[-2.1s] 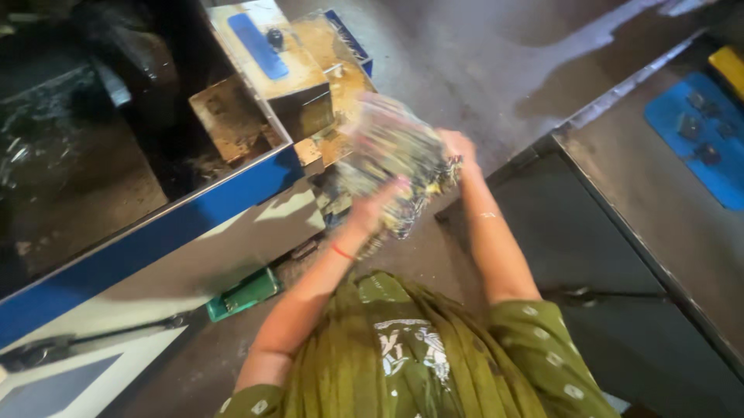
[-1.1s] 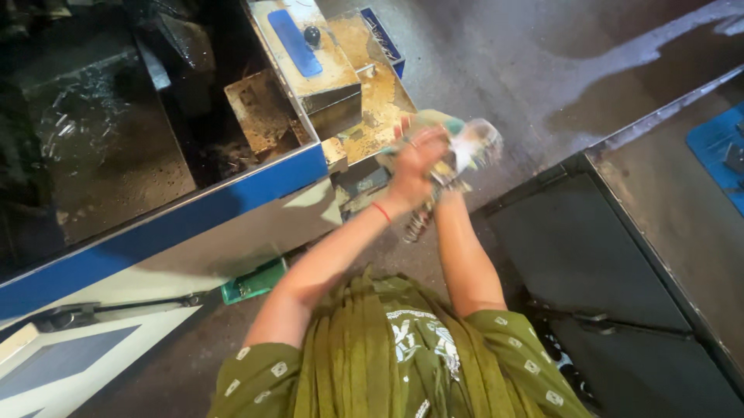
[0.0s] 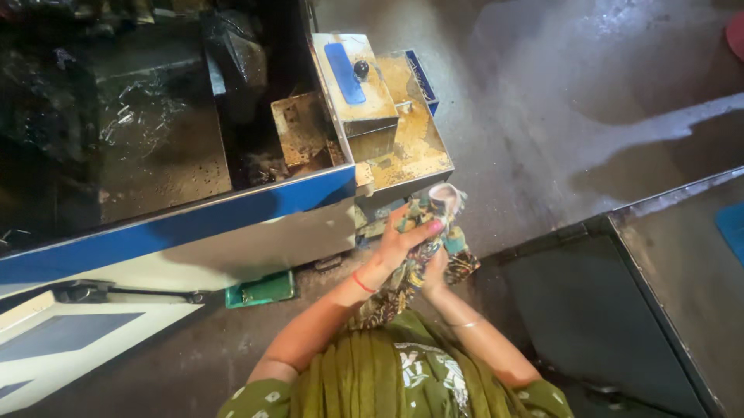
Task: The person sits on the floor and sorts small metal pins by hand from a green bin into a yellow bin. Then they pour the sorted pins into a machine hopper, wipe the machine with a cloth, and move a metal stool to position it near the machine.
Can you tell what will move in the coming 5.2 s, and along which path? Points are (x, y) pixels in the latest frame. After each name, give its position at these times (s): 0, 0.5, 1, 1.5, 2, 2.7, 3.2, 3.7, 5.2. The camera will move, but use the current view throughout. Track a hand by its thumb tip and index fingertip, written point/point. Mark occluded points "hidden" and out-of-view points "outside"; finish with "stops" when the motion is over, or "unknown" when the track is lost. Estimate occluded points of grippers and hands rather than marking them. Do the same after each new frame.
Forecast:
patterned cloth rag: (421, 246) (383, 216) (502, 200) (387, 238) (471, 221) (427, 272) (433, 269) (430, 261) (392, 255)
left hand: (437, 233)/(442, 214) (376, 195)/(388, 179) (395, 251)/(462, 227) (385, 226)/(402, 212) (367, 203)/(366, 174) (416, 272)/(432, 258) (412, 260)/(421, 249) (380, 256)/(416, 230) (397, 243)/(390, 215)
right hand: (420, 230)/(416, 221) (385, 235)/(409, 204) (529, 193)/(536, 177) (416, 241)/(432, 189) (482, 206)/(493, 183) (412, 250)/(410, 236) (414, 244)/(407, 232) (433, 242)/(426, 204) (414, 292)/(414, 227)

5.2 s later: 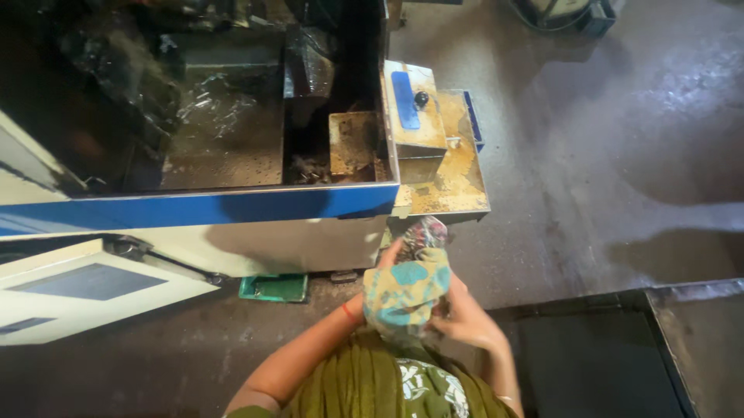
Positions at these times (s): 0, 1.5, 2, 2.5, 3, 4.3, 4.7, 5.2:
left hand: (418, 270)/(416, 242) (349, 278)/(343, 263) (221, 366)/(212, 366) outside outside outside outside outside
right hand: (424, 323)/(438, 258) (628, 311)/(626, 291) (388, 327)/(370, 320) (192, 393)/(172, 404) (84, 386)/(66, 389) outside outside outside

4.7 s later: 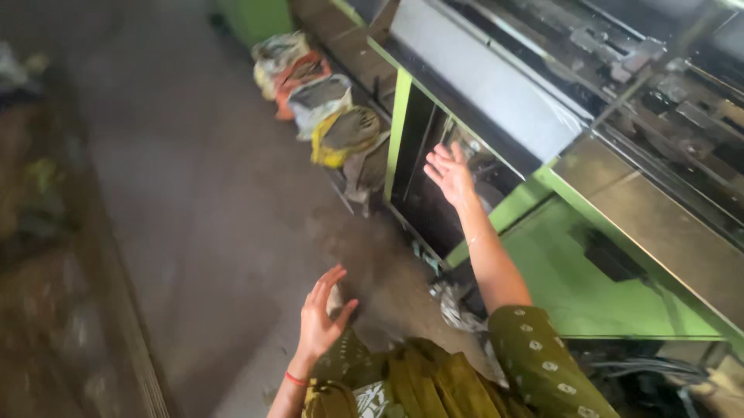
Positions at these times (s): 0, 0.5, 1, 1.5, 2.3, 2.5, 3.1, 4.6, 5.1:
green hinged machine cover: (479, 91) (475, 115) (524, 67) (527, 63) (531, 79) (528, 83) (525, 78) (536, 78) (541, 85)
small metal tool: hidden hidden (671, 285) (679, 334) (463, 190) (460, 187) (458, 189) (469, 189) (549, 238)
left hand: (353, 301)/(341, 272) (430, 162)/(451, 111) (478, 92)/(512, 57) (493, 93)/(522, 50) (472, 115)/(519, 53) (470, 115)/(516, 55) (465, 113)/(509, 54) (473, 111)/(520, 55) (474, 116)/(522, 62)
right hand: (438, 152)/(451, 134) (460, 172)/(485, 144) (640, 293)/(666, 293) (671, 341)/(696, 364) (465, 178)/(471, 178) (461, 179)/(469, 178) (459, 183)/(463, 185) (466, 177)/(469, 185) (536, 224)/(535, 215)

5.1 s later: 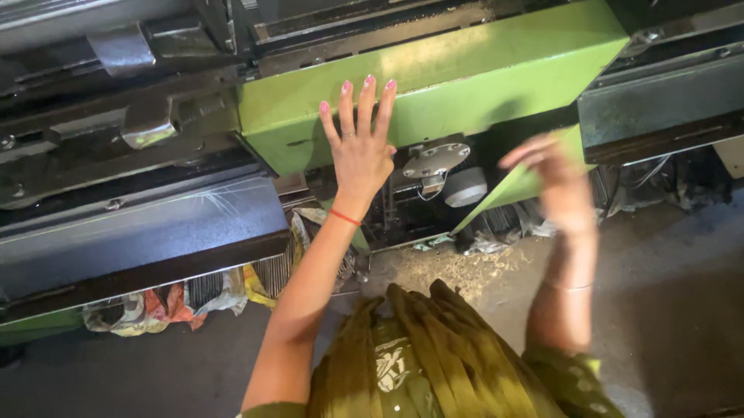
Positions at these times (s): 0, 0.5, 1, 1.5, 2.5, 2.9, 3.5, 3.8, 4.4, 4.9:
green hinged machine cover: (432, 87) (448, 91) (465, 166) (433, 156) (436, 123) hidden hidden hidden hidden hidden
small metal tool: (507, 144) (618, 100) hidden hidden hidden hidden hidden hidden hidden hidden
left hand: (388, 149)/(392, 86) (379, 142)/(410, 109) (440, 176)/(420, 137) (423, 198)/(409, 166) (539, 280)/(551, 254) (609, 228)/(610, 215) outside outside outside outside
right hand: (535, 163)/(522, 157) (616, 118)/(629, 108) (514, 173)/(467, 164) (473, 169)/(444, 156) (665, 297)/(618, 268) (611, 409)/outside (709, 368)/(699, 371) outside outside outside

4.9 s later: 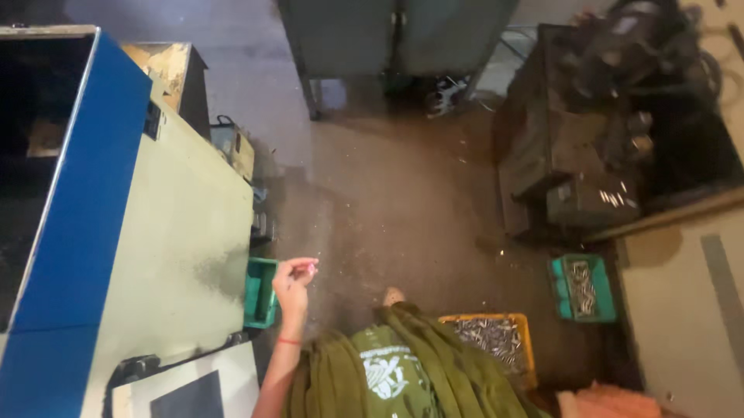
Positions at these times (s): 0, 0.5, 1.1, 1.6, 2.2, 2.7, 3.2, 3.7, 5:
left hand: (313, 271)/(311, 262) (301, 214)/(293, 206) (317, 110)/(313, 95) (273, 56)/(272, 39) (268, 14)/(270, 2) outside outside outside outside
right hand: (471, 346)/(473, 348) (363, 160)/(359, 156) (315, 96)/(310, 94) (274, 28)/(268, 22) outside outside outside outside outside

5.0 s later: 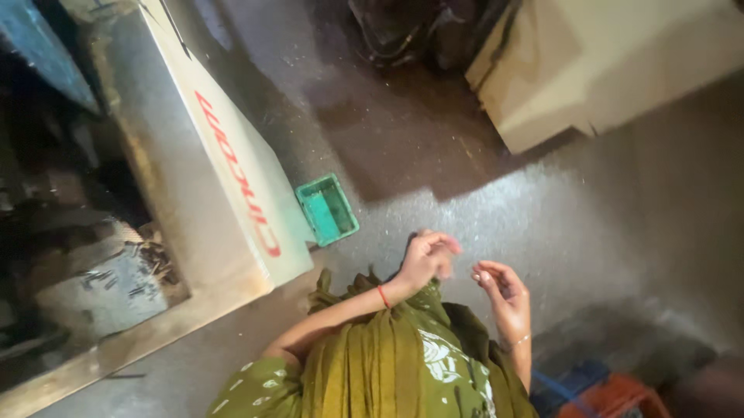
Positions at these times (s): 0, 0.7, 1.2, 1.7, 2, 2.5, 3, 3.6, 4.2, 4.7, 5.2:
left hand: (458, 253)/(458, 253) (357, 131)/(352, 131) (311, 4)/(310, 3) outside outside outside outside outside outside outside outside
right hand: (484, 274)/(482, 263) (401, 103)/(392, 99) outside outside outside outside outside outside outside outside outside

